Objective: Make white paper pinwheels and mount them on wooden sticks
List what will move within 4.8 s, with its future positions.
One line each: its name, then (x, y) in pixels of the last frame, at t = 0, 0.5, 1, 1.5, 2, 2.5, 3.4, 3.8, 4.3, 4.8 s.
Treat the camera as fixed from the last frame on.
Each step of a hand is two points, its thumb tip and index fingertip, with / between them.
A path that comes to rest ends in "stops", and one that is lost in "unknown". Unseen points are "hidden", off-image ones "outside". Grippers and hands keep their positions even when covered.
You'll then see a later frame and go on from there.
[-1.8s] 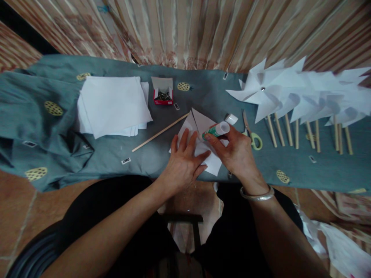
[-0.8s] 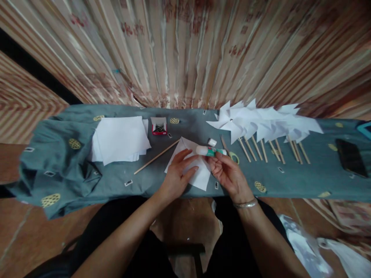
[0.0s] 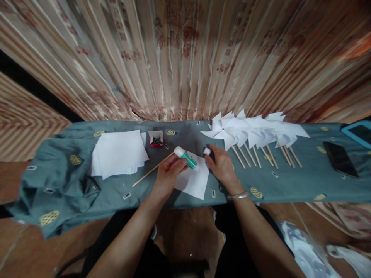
white paper pinwheel sheet: (191, 175) (191, 175) (191, 175) (191, 175) (191, 175) (191, 175) (185, 173) (188, 170) (186, 166) (186, 165)
green and white glue stick: (185, 158) (181, 161) (185, 165) (183, 168) (185, 172) (200, 151) stops
small white glue cap: (207, 151) (198, 158) (201, 162) (198, 164) (198, 169) (211, 154) (211, 157) stops
left hand: (188, 159)/(187, 154) (185, 166)/(185, 155) (188, 171)/(187, 161) (186, 173)/(187, 164) (187, 176)/(190, 167) (183, 173)/(180, 152) (189, 194)/(190, 192) (187, 188)/(189, 187) (187, 187)/(190, 180) (187, 187)/(190, 183)
right hand: (207, 155)/(206, 146) (198, 164)/(198, 157) (200, 167)/(200, 157) (199, 169)/(198, 159) (196, 174)/(194, 166) (205, 157)/(205, 153) (203, 181)/(195, 180) (198, 184)/(194, 180) (193, 176)/(191, 178) (192, 175)/(191, 178)

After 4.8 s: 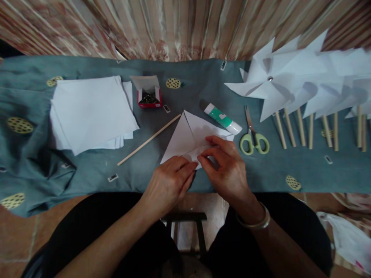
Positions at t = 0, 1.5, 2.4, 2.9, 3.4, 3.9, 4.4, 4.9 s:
white paper pinwheel sheet: (196, 145) (195, 145) (192, 147) (192, 149) (186, 154) (190, 155) (188, 156) (187, 153)
left hand: (194, 172)/(199, 165) (194, 173)/(197, 167) (198, 179)/(201, 166) (199, 178)/(199, 176) (187, 185)/(186, 186) (183, 185)/(187, 185) (190, 185)/(199, 174) (189, 185)/(195, 176)
right hand: (203, 155)/(200, 158) (202, 159)/(193, 154) (221, 158)/(210, 144) (228, 165)/(213, 153) (210, 179)/(202, 169) (211, 181)/(206, 182) (202, 168)/(195, 160) (197, 161)/(190, 154)

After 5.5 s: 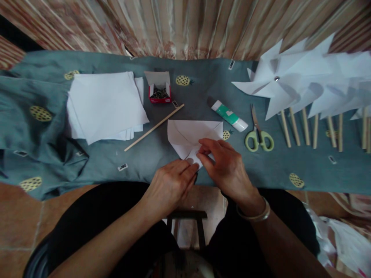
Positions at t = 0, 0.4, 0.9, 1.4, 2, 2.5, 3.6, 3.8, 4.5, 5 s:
left hand: (195, 174)/(199, 167) (195, 175)/(199, 166) (195, 173)/(199, 166) (195, 174)/(199, 167) (194, 174)/(198, 169) (194, 174)/(196, 172) (194, 176)/(195, 173) (196, 176)/(197, 171) (183, 167)/(189, 162) (176, 155)/(187, 147)
right hand: (201, 152)/(196, 145) (200, 152)/(196, 144) (200, 152)/(196, 144) (198, 154)/(195, 145) (199, 159)/(190, 148) (196, 154)/(187, 146) (196, 167)/(187, 154) (213, 156)/(200, 143) (219, 143)/(212, 125) (227, 151)/(222, 133)

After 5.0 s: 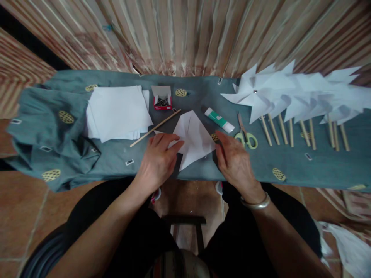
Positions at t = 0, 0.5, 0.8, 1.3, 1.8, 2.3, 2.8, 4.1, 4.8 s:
white paper pinwheel sheet: (190, 141) (188, 142) (188, 142) (195, 147) (193, 146) stops
left hand: (176, 151)/(185, 144) (194, 164)/(196, 159) (194, 165)/(194, 163) (196, 173)/(198, 172) (197, 175)/(198, 171) (193, 173)/(198, 166) (193, 175)/(199, 168) (194, 174)/(198, 168) (195, 173)/(196, 171)
right hand: (218, 147)/(213, 133) (217, 153)/(211, 142) (221, 152)/(214, 141) (216, 168)/(208, 160) (206, 161)/(204, 161) (202, 155)/(200, 158) (202, 155)/(201, 157) (200, 158)/(190, 152) (197, 164)/(189, 152)

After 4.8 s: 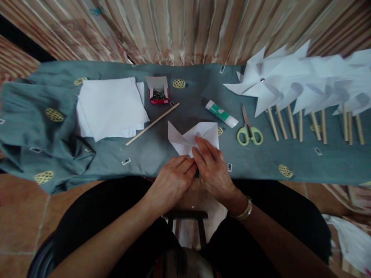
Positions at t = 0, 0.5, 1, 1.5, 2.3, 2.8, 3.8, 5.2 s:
white paper pinwheel sheet: (192, 144) (195, 145) (194, 146) (198, 148) stops
left hand: (196, 173)/(197, 170) (195, 173)/(199, 167) (179, 158)/(185, 154) (198, 172)/(206, 164) (198, 178)/(200, 174) (184, 164)/(185, 162) (197, 176)/(201, 173) (196, 180)/(199, 175)
right hand: (198, 162)/(189, 149) (213, 136)/(203, 119) (221, 145)/(218, 131) (225, 153)/(226, 141) (230, 160)/(215, 155) (231, 160)/(217, 156) (235, 163)/(218, 161) (208, 159)/(203, 159)

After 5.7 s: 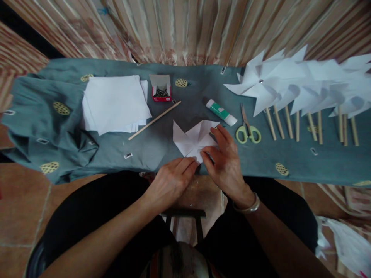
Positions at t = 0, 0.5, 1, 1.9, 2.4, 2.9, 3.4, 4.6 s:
left hand: (193, 172)/(199, 164) (196, 175)/(200, 168) (194, 167)/(202, 158) (195, 163)/(203, 151) (195, 163)/(203, 151) (196, 161)/(203, 148) (195, 154)/(202, 149) (199, 160)/(207, 148)
right hand: (204, 153)/(200, 154) (203, 153)/(202, 154) (203, 153)/(202, 155) (205, 152)/(202, 155) (205, 153)/(200, 155) (205, 155)/(202, 154) (229, 136)/(225, 136) (234, 140)/(228, 141)

